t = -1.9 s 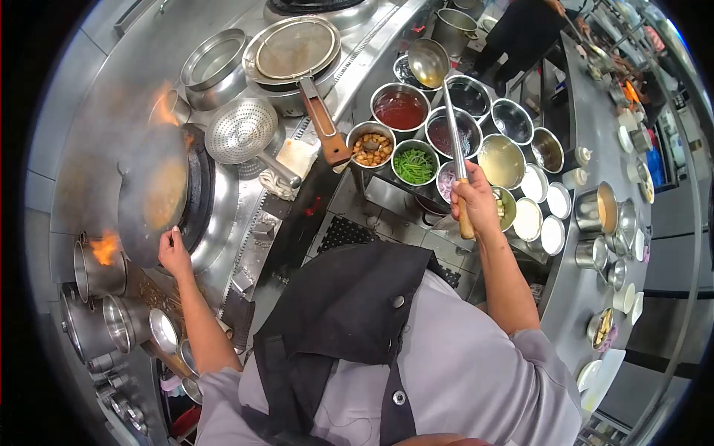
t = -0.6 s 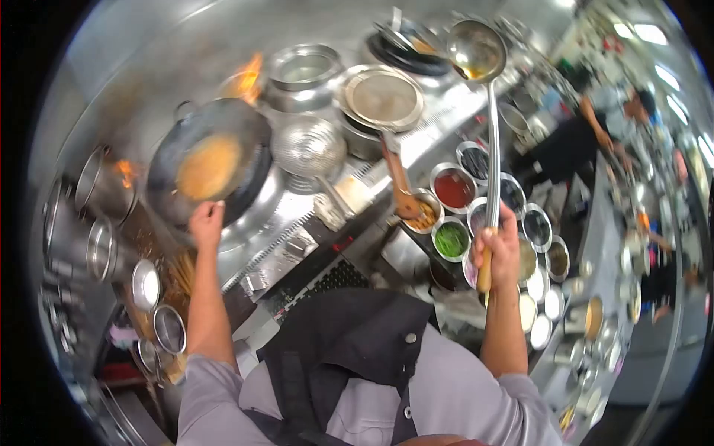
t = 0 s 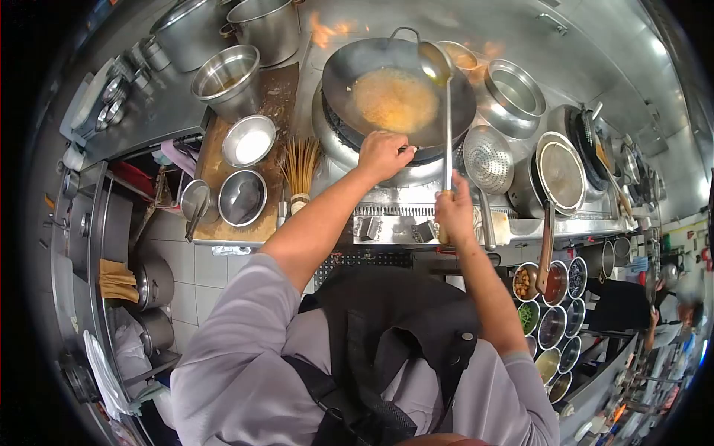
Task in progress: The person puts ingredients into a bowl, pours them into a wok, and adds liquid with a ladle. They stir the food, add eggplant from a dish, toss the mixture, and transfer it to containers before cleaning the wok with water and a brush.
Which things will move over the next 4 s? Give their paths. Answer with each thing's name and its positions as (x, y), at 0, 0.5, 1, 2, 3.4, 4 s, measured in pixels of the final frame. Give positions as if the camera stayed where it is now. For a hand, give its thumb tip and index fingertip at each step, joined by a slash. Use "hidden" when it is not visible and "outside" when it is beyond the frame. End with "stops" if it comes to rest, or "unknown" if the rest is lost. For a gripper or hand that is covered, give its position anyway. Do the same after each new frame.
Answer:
black wok: (398, 95) (392, 86) (471, 144) (542, 277) stops
steel ladle with wooden handle: (448, 128) (443, 128) (555, 248) outside outside outside
small metal spoon: hidden hidden hidden (547, 419) (536, 405) (538, 431)
left hand: (414, 147)/(403, 147) (411, 149)/(399, 148) (414, 155)/(408, 145) (553, 412)/(554, 408) (552, 388)/(548, 388) (545, 427)/(544, 424)
right hand: (439, 193)/(451, 171) (437, 167)/(448, 154) (487, 328)/(511, 305) outside outside outside

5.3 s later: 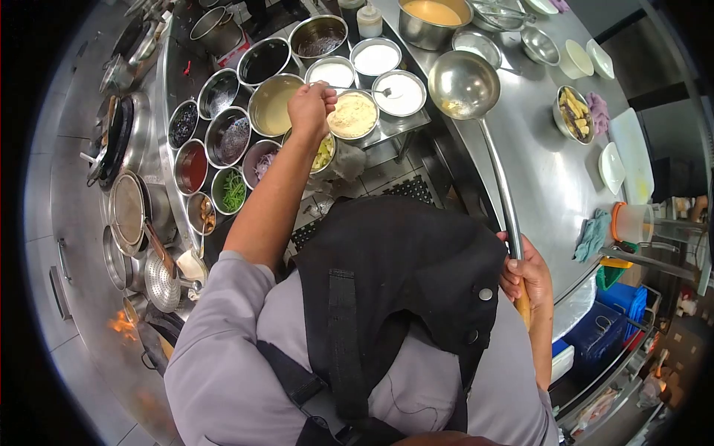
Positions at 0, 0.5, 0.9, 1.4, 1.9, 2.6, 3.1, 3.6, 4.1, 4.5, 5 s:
black wok: (157, 346) (157, 346) (157, 346) (157, 346) (157, 346) (157, 346) (157, 346) (157, 346) (157, 346) (174, 390) (174, 385)
steel ladle with wooden handle: (493, 156) (505, 142) (532, 91) (561, 83) (567, 95) (474, 10) outside (119, 266) (169, 364) (169, 372) (161, 363)
small metal spoon: (364, 91) (314, 83) (311, 80) (306, 77) (306, 77) (306, 77) (306, 77) hidden hidden hidden hidden
squeeze bottle of dark sauce: (351, 5) (351, 5) outside outside outside outside outside hidden hidden hidden hidden
left hand: (325, 78)/(329, 81) (290, 73)/(282, 74) (352, 7)/outside outside outside outside outside (268, 290)/(273, 262) (203, 405)/(198, 405) (186, 382)/(192, 383) (185, 379)/(190, 381)
right hand: (512, 261)/(501, 233) (538, 251)/(525, 223) (549, 201)/(533, 171) (549, 175)/(543, 149) (569, 178)/(555, 153) (501, 72)/(477, 58) (452, 70)/(428, 54) (158, 270)/(157, 262) (181, 365)/(172, 357) (175, 370)/(167, 365) (163, 350)/(158, 349)

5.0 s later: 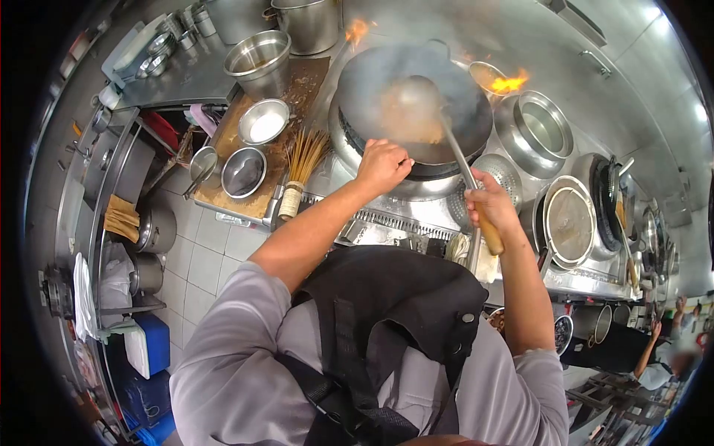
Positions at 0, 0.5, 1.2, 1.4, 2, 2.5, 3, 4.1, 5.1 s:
steel ladle with wooden handle: (457, 151) (470, 145) (278, 140) (275, 142) (266, 146) (266, 147) (367, 116) (443, 144) (443, 146)
left hand: (412, 160)/(402, 161) (412, 161)/(401, 161) (246, 141)/(244, 137) (246, 139)/(243, 134) (245, 138)/(243, 133) (247, 135)/(243, 128) (237, 140)/(234, 137) (393, 167)/(392, 152) (424, 294)/(437, 280)
right hand: (469, 193)/(472, 170) (483, 189)/(484, 164) (293, 181)/(298, 159) (289, 184)/(294, 162) (286, 173)/(289, 161) (282, 170)/(284, 161) (407, 161)/(389, 143) (463, 175)/(457, 162) (461, 174)/(455, 163)

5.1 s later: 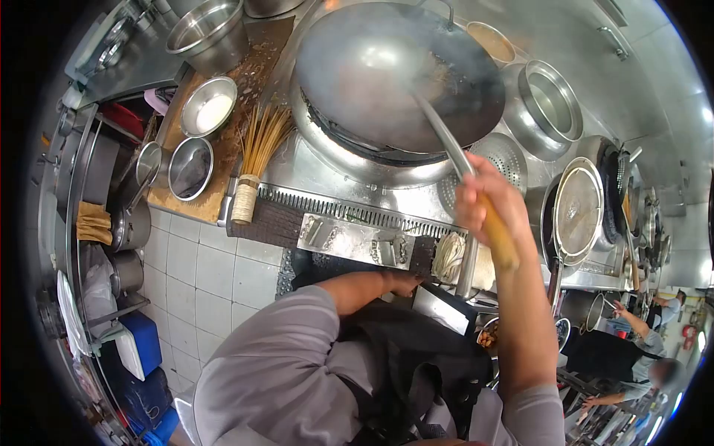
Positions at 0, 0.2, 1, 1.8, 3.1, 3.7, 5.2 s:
steel ladle with wooden handle: (442, 130) (447, 132) (471, 115) outside outside (442, 128) (467, 131)
left hand: (410, 293)/(425, 276) (379, 290)/(386, 275) (252, 284)/(248, 275) (186, 256)/(188, 255) (209, 275)/(207, 269) (401, 288)/(412, 269) (366, 140)/(345, 143)
right hand: (469, 175)/(458, 154) (437, 192)/(447, 165) (483, 207)/(488, 174) outside outside (455, 188)/(460, 163) (451, 191)/(463, 163)

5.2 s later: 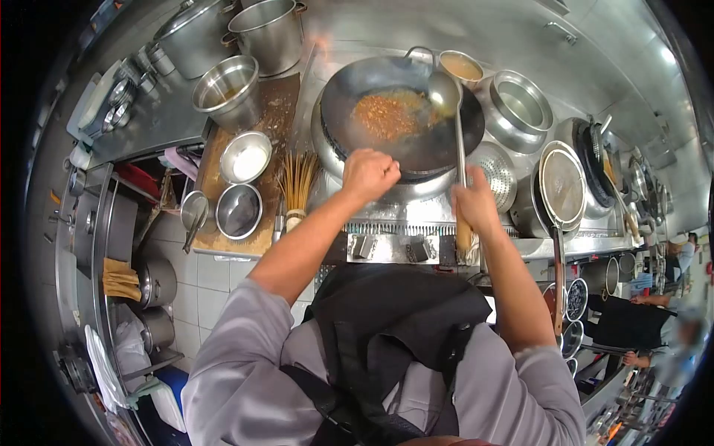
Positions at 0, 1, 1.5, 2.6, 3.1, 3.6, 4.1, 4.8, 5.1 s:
steel ladle with wooden handle: (460, 145) (419, 150) (398, 158) (548, 211) outside outside outside (542, 367) (498, 277)
steel eggplant bowl: hidden hidden hidden outside outside outside outside (443, 164) (421, 53)
left hand: (397, 163)/(383, 168) (388, 159)/(374, 166) (378, 176)/(376, 167) (458, 298)/(469, 282) (430, 340)/(434, 332) outside outside (405, 106)/(404, 95) (392, 48)/(392, 47)
right hand: (458, 186)/(462, 167) (429, 198)/(433, 182) (419, 217)/(424, 187) (523, 290)/(542, 262) outside outside outside (462, 416)/(482, 397) (462, 352)/(483, 329)

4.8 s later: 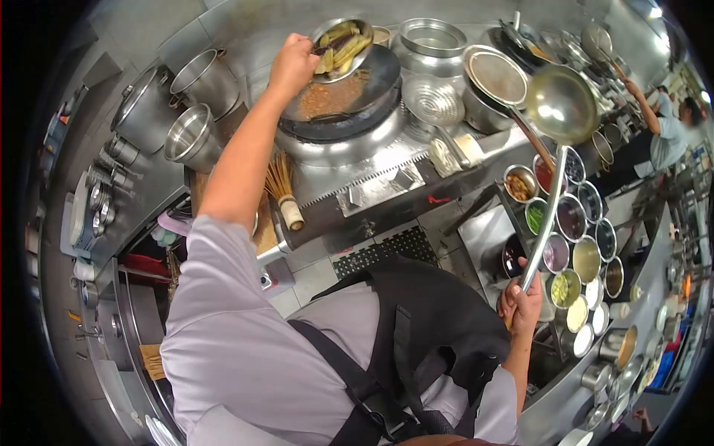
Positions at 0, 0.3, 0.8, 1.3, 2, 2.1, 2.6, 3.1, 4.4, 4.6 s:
steel ladle with wooden handle: (554, 190) (455, 130) (451, 109) (608, 331) (587, 356) (584, 327) (518, 159) (435, 107) (393, 94) (389, 111)
steel eggplant bowl: (339, 49) (306, 14) (276, 64) (542, 281) outside outside hidden hidden hidden hidden
dark grey cloth: (237, 222) (237, 222) (237, 222) (237, 222) (237, 222) (237, 222) (237, 222) (237, 222) (315, 126) (327, 123)
left hand: (314, 49)/(310, 45) (295, 30)/(296, 30) (259, 72)/(258, 70) (492, 255)/(494, 251) (435, 298)/(426, 294) (431, 261)/(423, 256) (453, 206)/(450, 190) (308, 184)/(298, 174) (292, 109)/(308, 111) (324, 109)/(327, 111)
right hand: (513, 283)/(521, 257) (465, 208)/(474, 183) (454, 188)/(453, 168) (547, 396)/(559, 366) (532, 420)/(540, 395) (535, 399)/(541, 371) (523, 260)/(514, 233) (472, 169)/(454, 155) (435, 148)/(425, 126) (437, 168)/(429, 140)

